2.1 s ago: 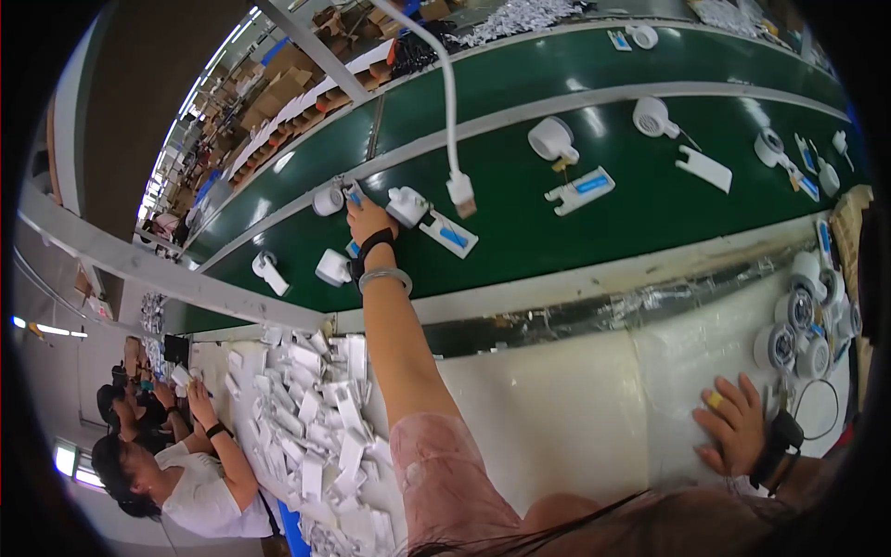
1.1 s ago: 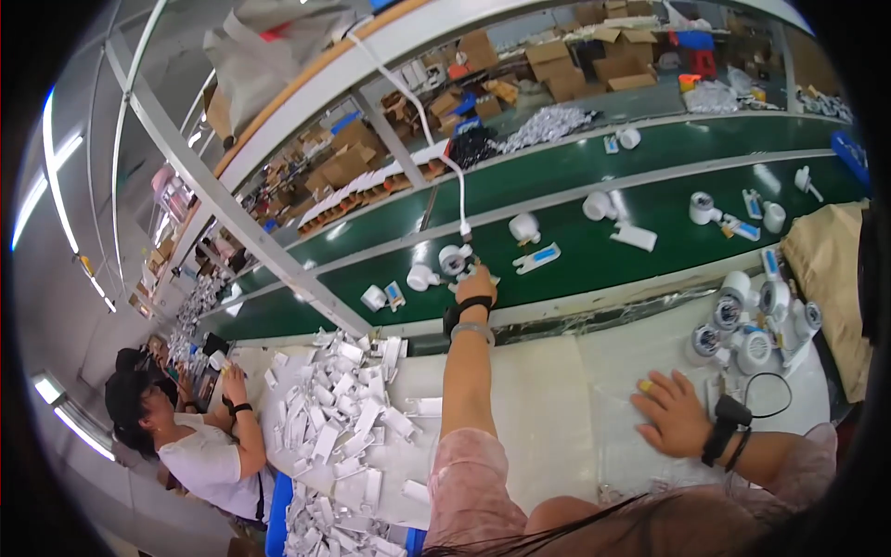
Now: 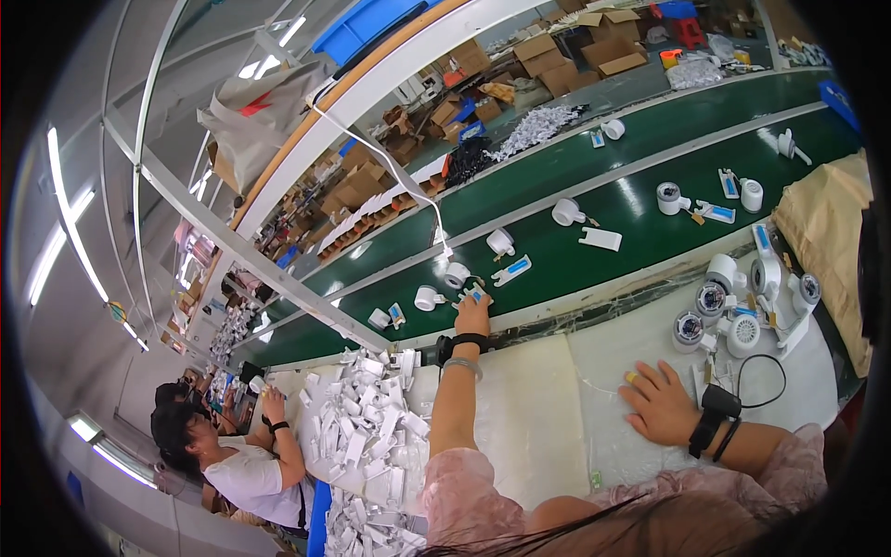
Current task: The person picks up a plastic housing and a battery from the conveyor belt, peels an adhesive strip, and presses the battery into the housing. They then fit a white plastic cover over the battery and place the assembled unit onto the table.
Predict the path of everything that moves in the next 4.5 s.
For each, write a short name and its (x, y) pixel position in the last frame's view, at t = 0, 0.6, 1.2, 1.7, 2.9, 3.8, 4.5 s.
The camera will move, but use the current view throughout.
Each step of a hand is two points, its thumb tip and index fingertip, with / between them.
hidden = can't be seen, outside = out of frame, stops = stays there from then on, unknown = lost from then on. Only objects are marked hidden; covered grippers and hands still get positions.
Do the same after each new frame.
white mini fan assembly with blue battery: (458, 277) (451, 279) (582, 330) (609, 350) stops
white mini fan assembly with blue battery: (429, 298) (432, 308) (537, 351) (549, 353) (587, 386) stops
white mini fan assembly with blue battery: (501, 245) (501, 245) (501, 245) (501, 245) (469, 268) (492, 287) (528, 325)
white mini fan assembly with blue battery: (568, 213) (568, 213) (568, 213) (568, 213) (568, 213) (516, 233) (551, 290)
white mini fan assembly with blue battery: (672, 199) (672, 199) (672, 199) (672, 199) (672, 199) (610, 229) (594, 307)
white mini fan assembly with blue battery: (748, 194) (748, 194) (748, 194) (748, 194) (687, 198) (664, 286) (621, 374)
left hand: (485, 307)/(487, 301) (476, 321)/(478, 310) (554, 443)/(566, 426) (554, 414)/(530, 395) (521, 274)/(510, 260) (566, 264)/(548, 256) (536, 385)/(539, 373)
right hand: (631, 420)/(627, 393) (631, 421)/(626, 393) (631, 420)/(626, 395) (567, 397)/(554, 386) (682, 246)/(683, 202) (625, 298)/(639, 276) (629, 403)/(639, 392)

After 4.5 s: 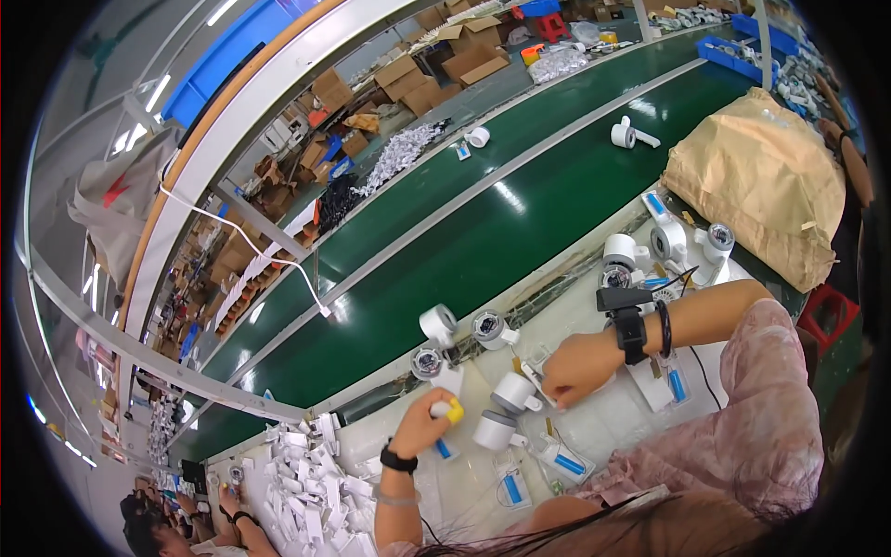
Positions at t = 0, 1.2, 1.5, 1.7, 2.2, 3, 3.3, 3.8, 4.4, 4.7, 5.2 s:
white mini fan assembly with blue battery: (429, 366) (455, 415) stops
white mini fan assembly with blue battery: (440, 327) (464, 357) stops
white mini fan assembly with blue battery: (543, 386) (588, 381) stops
white mini fan assembly with blue battery: (628, 135) (610, 143) (612, 144) (603, 148) (578, 158) (559, 239) (563, 350) (586, 365) (591, 388) (577, 374) (576, 363)
left hand: (460, 418)/(459, 406) (449, 495)/(420, 485) (453, 495)/(427, 480) (454, 494)/(428, 481) (454, 493)/(431, 476) (517, 400)/(511, 369) (529, 332)/(536, 313) (577, 356)/(559, 318) (584, 401)/(578, 341) (570, 380)/(556, 340) (571, 354)/(569, 339)
right hand: (562, 408)/(568, 393) (629, 166)/(637, 150) (623, 166)/(631, 146) (616, 167)/(624, 151) (605, 166)/(609, 170) (586, 228)/(580, 240) (585, 349)/(579, 358) (605, 345)/(597, 317) (621, 381)/(614, 373) (618, 387)/(611, 385) (613, 345)/(612, 338)

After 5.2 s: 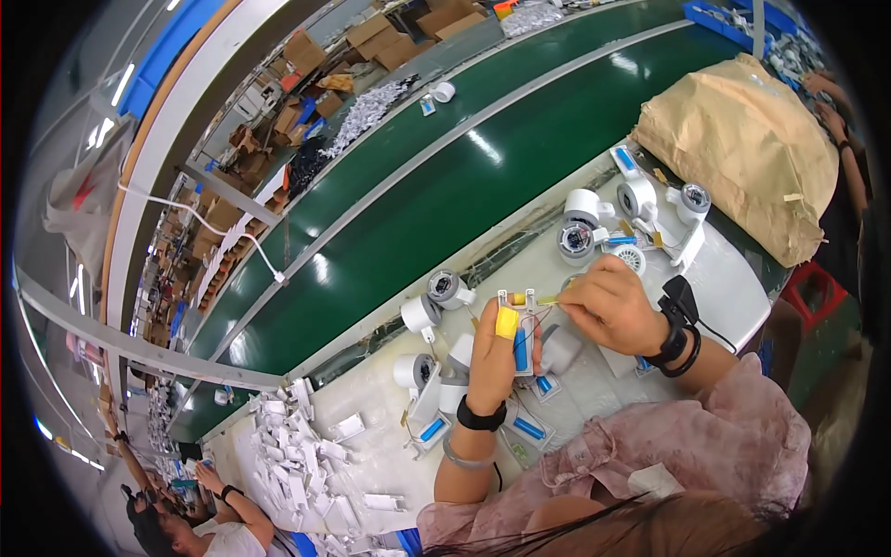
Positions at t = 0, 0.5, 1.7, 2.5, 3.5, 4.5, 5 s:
white mini fan assembly with blue battery: (447, 290) (447, 290) (447, 290) (447, 290) (450, 288) (494, 331) (499, 338)
white mini fan assembly with blue battery: (521, 329) (540, 323) (549, 321) (542, 328) (314, 305) stops
left hand: (524, 316)/(524, 300) (536, 343)/(536, 309) (548, 330)/(543, 308) (506, 320)/(523, 314) (508, 368)/(506, 349) (497, 343)/(490, 317) (503, 345)/(492, 322)
right hand: (570, 308)/(567, 301) (562, 330)/(558, 322) (563, 329)/(558, 322) (569, 323)/(563, 303) (487, 330)/(479, 325) (541, 336)/(528, 329) (536, 335)/(533, 324)

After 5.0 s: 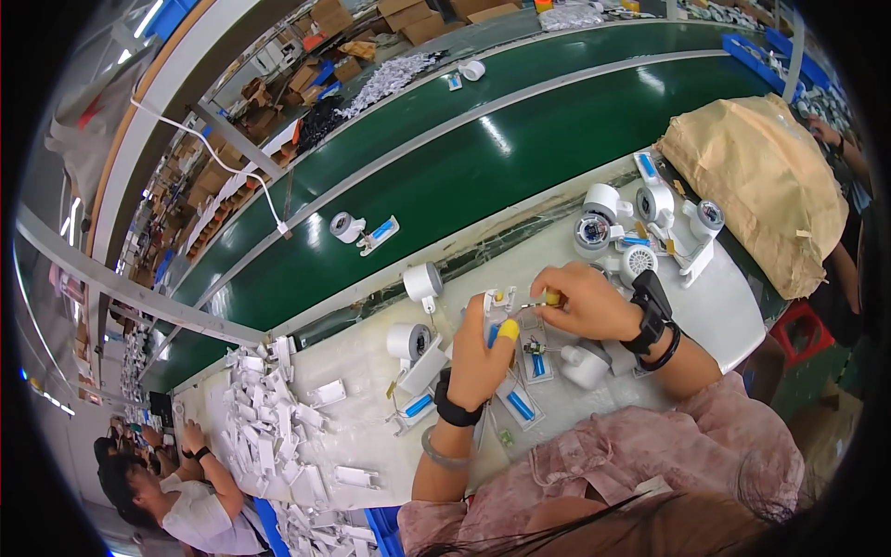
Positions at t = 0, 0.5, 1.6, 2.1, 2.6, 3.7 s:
white mini fan assembly with blue battery: (507, 315) (503, 311) (512, 320) (514, 320) (466, 261) (380, 237)
left hand: (509, 323)/(500, 298) (507, 330)/(507, 301) (522, 337)/(519, 308) (522, 330)/(521, 310) (426, 244)/(445, 240) (494, 404)/(474, 379)
right hand: (543, 319)/(542, 307) (538, 320)/(532, 310) (538, 323)/(535, 315) (537, 328)/(533, 318) (544, 299)/(538, 285) (520, 383)/(497, 366)

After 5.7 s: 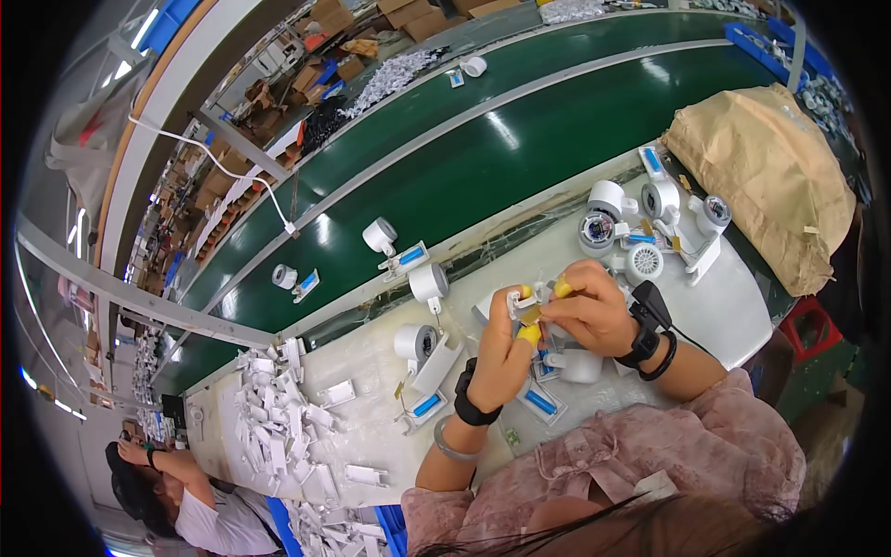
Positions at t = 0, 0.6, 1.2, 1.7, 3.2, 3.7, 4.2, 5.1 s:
white mini fan assembly with blue battery: (530, 317) (535, 316) (535, 315) (480, 230) (419, 177) stops
white mini fan assembly with blue battery: (576, 366) (576, 366) (576, 366) (576, 366) (536, 337) (495, 314) (513, 322) (521, 325)
left hand: (530, 327)/(528, 290) (540, 327)/(533, 288) (534, 318)/(531, 290) (439, 220)/(445, 208) (549, 359)/(534, 299) (502, 316)/(500, 298) (509, 318)/(509, 295) (524, 343)/(522, 306)
right hand: (553, 317)/(547, 310) (549, 320)/(548, 308) (550, 317)/(548, 310) (556, 292)/(550, 270) (559, 348)/(550, 356) (541, 326)/(531, 315) (542, 316)/(537, 303) (544, 332)/(537, 325)

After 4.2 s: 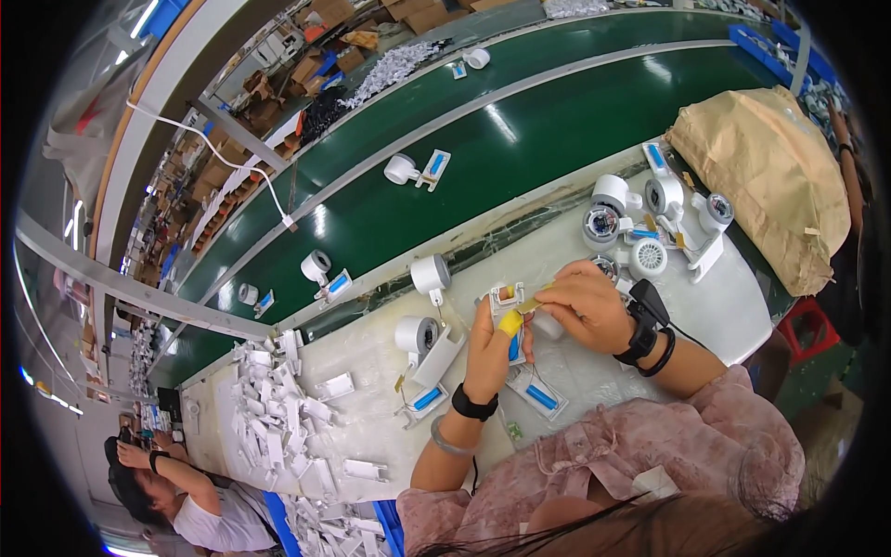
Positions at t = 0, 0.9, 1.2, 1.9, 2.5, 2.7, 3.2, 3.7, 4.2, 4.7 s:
left hand: (512, 311)/(512, 288) (528, 337)/(525, 299) (532, 334)/(524, 295) (533, 325)/(524, 294) (537, 327)/(533, 302) (541, 328)/(539, 303) (542, 328)/(546, 308) (538, 323)/(543, 309) (539, 327)/(538, 300) (544, 334)/(526, 295)
right hand: (546, 309)/(542, 296) (548, 325)/(542, 318) (544, 325)/(541, 315) (548, 321)/(543, 314) (547, 328)/(540, 320) (547, 328)/(540, 320) (550, 327)/(543, 319) (547, 324)/(540, 313) (550, 327)/(542, 318) (552, 329)/(544, 322)

